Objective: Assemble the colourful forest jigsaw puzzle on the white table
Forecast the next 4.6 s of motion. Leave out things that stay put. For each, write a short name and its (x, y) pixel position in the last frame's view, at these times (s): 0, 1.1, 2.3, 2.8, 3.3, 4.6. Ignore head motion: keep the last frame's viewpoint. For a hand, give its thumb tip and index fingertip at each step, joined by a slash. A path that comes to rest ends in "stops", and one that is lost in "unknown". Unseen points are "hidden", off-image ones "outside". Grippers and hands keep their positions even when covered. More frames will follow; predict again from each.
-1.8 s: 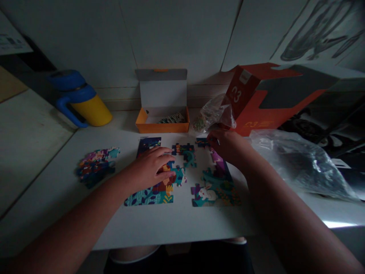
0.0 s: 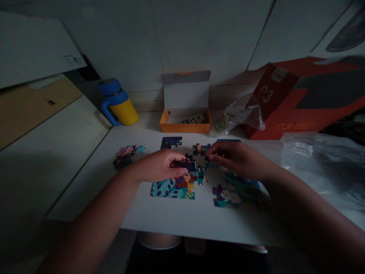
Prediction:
dark navy jigsaw piece: (188, 165) (191, 160) (193, 162) (196, 161) stops
left hand: (188, 173)/(188, 172) (190, 166)/(192, 157) (193, 169)/(196, 161) (193, 169)/(197, 162) (193, 169)/(199, 165) (193, 169)/(196, 163)
right hand: (210, 158)/(208, 159) (207, 160)/(208, 161) (211, 157)/(205, 154) (218, 164)/(214, 159) (217, 159)/(214, 157) (210, 160)/(204, 156)

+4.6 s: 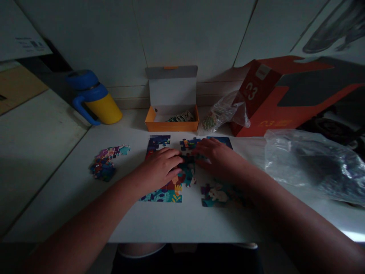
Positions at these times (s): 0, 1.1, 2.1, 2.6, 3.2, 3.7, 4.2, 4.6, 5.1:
left hand: (181, 170)/(184, 164) (182, 173)/(189, 166) (182, 173)/(187, 166) (182, 173)/(187, 167) (182, 155)/(189, 146) (182, 154)/(188, 148) (181, 155)/(187, 149) (183, 154)/(188, 153) (181, 153)/(187, 156)
right hand: (198, 160)/(193, 156) (202, 159)/(198, 147) (204, 164)/(197, 155) (204, 165)/(195, 160) (203, 166)/(198, 161) (203, 166)/(197, 160) (204, 166)/(195, 160) (205, 167)/(196, 163) (203, 168)/(196, 165)

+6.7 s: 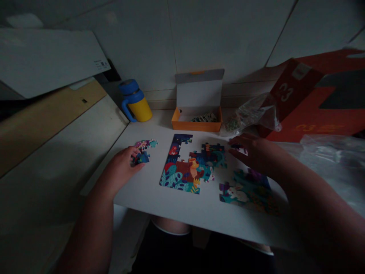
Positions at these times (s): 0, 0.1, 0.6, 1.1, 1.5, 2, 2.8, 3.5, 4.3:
blue jigsaw edge piece: (143, 158) (144, 157) (187, 145) (207, 155) (208, 153) (208, 148) (213, 148) (199, 138) (201, 137)
left hand: (144, 163)/(140, 155) (146, 162)/(142, 157) (186, 149)/(180, 146) (209, 145)/(214, 144) (216, 159)/(212, 139) (203, 141)/(206, 140) (186, 139)/(191, 137) (184, 145)/(189, 147) (185, 145)/(190, 145)
right hand: (231, 149)/(230, 146) (231, 149)/(230, 146) (224, 150)/(221, 148) (217, 156)/(216, 157) (208, 165)/(213, 166) (213, 151)/(217, 156) (216, 149)/(216, 141) (202, 136)/(201, 135) (204, 134)/(204, 133)

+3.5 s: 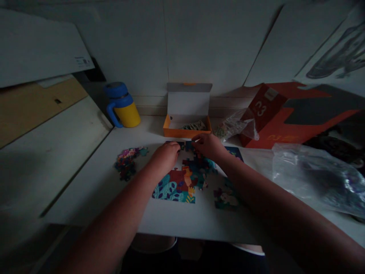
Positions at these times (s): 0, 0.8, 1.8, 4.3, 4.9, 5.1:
blue jigsaw edge piece: (190, 145) (192, 144) (199, 146) stops
dark jigsaw piece with green leaf motif: hidden hidden hidden hidden (154, 142) (173, 142)
right hand: (194, 144)/(193, 142) (195, 142)/(195, 140) (204, 145)/(202, 143) (199, 149)/(196, 146) (199, 149)/(196, 146) (199, 142)/(196, 143)

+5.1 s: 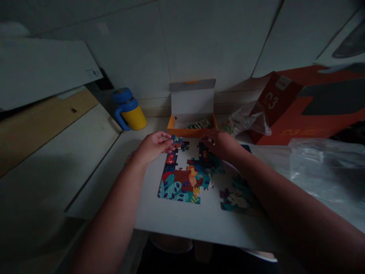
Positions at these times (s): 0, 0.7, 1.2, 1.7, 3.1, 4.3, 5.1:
dark jigsaw piece with green leaf motif: (177, 142) (210, 141) (215, 142) (203, 140) (190, 150) (183, 151) (179, 153)
left hand: (176, 141)/(170, 139) (186, 149)/(189, 149) (187, 153)/(189, 155) (182, 149)/(185, 151) (176, 150)/(180, 151) (172, 150)/(178, 150) (171, 152)/(179, 150)
right hand: (204, 141)/(201, 142) (213, 138)/(211, 139) (220, 141)/(217, 141) (207, 138)/(205, 138) (197, 153)/(194, 149) (190, 154)/(187, 147) (184, 158)/(183, 156)

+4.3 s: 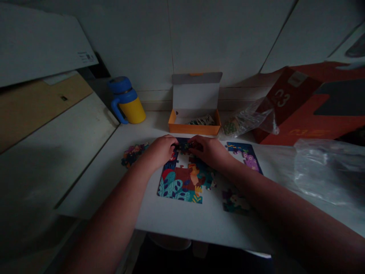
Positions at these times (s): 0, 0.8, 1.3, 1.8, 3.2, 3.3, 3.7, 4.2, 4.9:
dark blue patterned jigsaw piece: hidden hidden hidden (128, 163) (198, 134) (198, 135) (194, 143) (194, 143) (195, 140)
left hand: (173, 147)/(179, 147) (171, 148)/(179, 146) (164, 142)/(171, 141) (136, 164)/(129, 157) (182, 142)/(186, 138) (182, 144)/(186, 143) (183, 150)/(187, 149) (183, 151)/(187, 149) (195, 149)/(196, 145)
right hand: (191, 151)/(189, 144) (185, 156)/(183, 153) (198, 145)/(190, 144) (197, 147)/(191, 149) (203, 137)/(203, 136) (203, 138)/(204, 136) (200, 145)/(198, 142) (200, 144)/(199, 142) (197, 146)/(193, 138)

